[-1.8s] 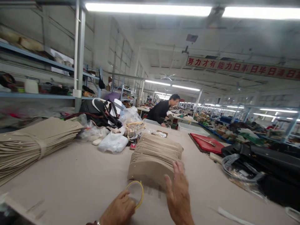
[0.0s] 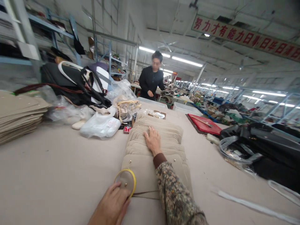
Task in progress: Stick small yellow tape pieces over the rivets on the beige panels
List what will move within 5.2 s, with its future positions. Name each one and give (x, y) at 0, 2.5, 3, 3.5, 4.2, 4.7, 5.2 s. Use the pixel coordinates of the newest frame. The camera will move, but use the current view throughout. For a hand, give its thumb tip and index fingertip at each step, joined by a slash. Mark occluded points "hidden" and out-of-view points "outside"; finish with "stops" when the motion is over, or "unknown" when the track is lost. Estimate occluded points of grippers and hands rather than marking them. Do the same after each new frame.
yellow tape roll: (125, 184) (110, 130) (129, 119) (128, 116) (140, 196) outside outside
fanned stack of beige panels: (156, 153) (157, 144) (156, 140) (157, 145) (163, 162) stops
left hand: (126, 198)/(131, 200) (119, 130)/(118, 132) (133, 119)/(132, 120) (134, 115)/(134, 116) (134, 218)/(142, 212) outside outside
right hand: (146, 132)/(150, 127) (191, 132)/(189, 135) (188, 128)/(181, 129) (188, 128)/(183, 130) (206, 197)/(200, 188) outside outside

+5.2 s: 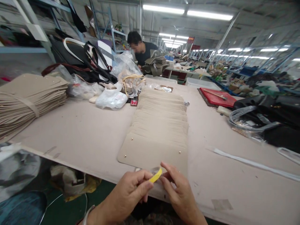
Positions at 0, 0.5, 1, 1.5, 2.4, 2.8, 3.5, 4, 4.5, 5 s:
yellow tape roll: (154, 176) (148, 169) (147, 170) (147, 169) (158, 161) (157, 160) (157, 161) (154, 157) (157, 166) (158, 167)
beige riveted panel: (153, 155) (153, 155) (153, 155) (153, 155) (153, 155) (153, 155) (153, 155) (145, 159) stops
small yellow tape piece: hidden hidden hidden hidden (178, 170) (177, 170) (177, 170) (176, 172) (173, 175) (173, 175)
right hand: (165, 179)/(161, 167) (164, 183)/(159, 177) (163, 181)/(158, 185) (165, 181)/(163, 185) (178, 169)/(179, 176) (179, 168)/(181, 167) (180, 171)/(177, 173) (177, 176)/(176, 182) (177, 178)/(172, 170) (175, 177)/(170, 180)

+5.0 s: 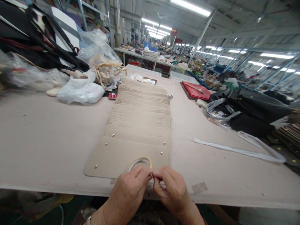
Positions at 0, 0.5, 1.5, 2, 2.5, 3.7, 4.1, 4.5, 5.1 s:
yellow tape roll: (140, 169) (146, 157) (144, 157) (141, 155) (141, 162) (140, 156) stops
beige riveted panel: (129, 160) (129, 160) (129, 160) (123, 163) (123, 164) (124, 174) stops
small yellow tape piece: hidden (165, 153) (161, 153) (159, 158) hidden (158, 177) stops
left hand: (148, 176)/(153, 179) (155, 166)/(157, 172) (153, 167)/(153, 170) (149, 164)/(153, 165) (148, 173)/(151, 159) (149, 165)/(149, 166) (149, 167)/(149, 167) (149, 166)/(149, 167) (150, 159)/(150, 163)
right hand: (158, 176)/(153, 180) (164, 153)/(164, 157) (163, 154)/(160, 155) (161, 157)/(160, 161) (157, 172)/(151, 169) (169, 159)/(169, 164) (165, 167)/(164, 172) (165, 165)/(164, 162) (163, 165)/(163, 170)

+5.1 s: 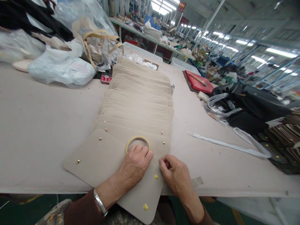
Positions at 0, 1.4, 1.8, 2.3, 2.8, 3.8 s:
yellow tape roll: (138, 149) (137, 147) (148, 151) (146, 148) (148, 151) (142, 144)
beige riveted panel: (117, 171) (118, 172) (128, 173) stops
small yellow tape piece: hidden hidden hidden hidden (161, 153) (164, 144)
left hand: (148, 156)/(149, 159) (147, 154)/(147, 157) (154, 158)/(162, 145) (153, 161)/(160, 152) (158, 161)/(160, 168) (151, 154)/(151, 157)
right hand: (162, 161)/(162, 167) (157, 197)/(159, 178) (175, 164)/(171, 161) (161, 161)/(154, 161) (162, 152)/(162, 157) (167, 144)/(166, 146)

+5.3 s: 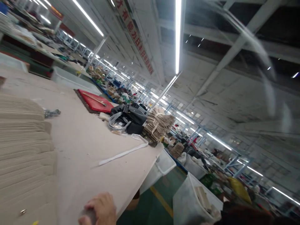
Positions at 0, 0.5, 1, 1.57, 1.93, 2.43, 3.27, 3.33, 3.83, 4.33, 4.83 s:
right hand: outside/(82, 211) outside/(77, 216) outside/(74, 221) outside/(75, 221) outside/(79, 216) (79, 215)/(76, 207) outside outside outside outside outside

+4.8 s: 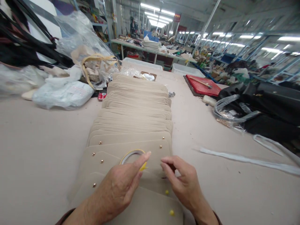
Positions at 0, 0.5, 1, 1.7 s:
yellow tape roll: (133, 162) (136, 170) (144, 170) (142, 162)
left hand: (140, 173)/(149, 158) (144, 186)/(153, 174) (152, 186)/(158, 191) (152, 176)/(151, 178)
right hand: (165, 165)/(161, 163) (157, 182)/(150, 186) (163, 168)/(164, 175) (163, 169)/(161, 170)

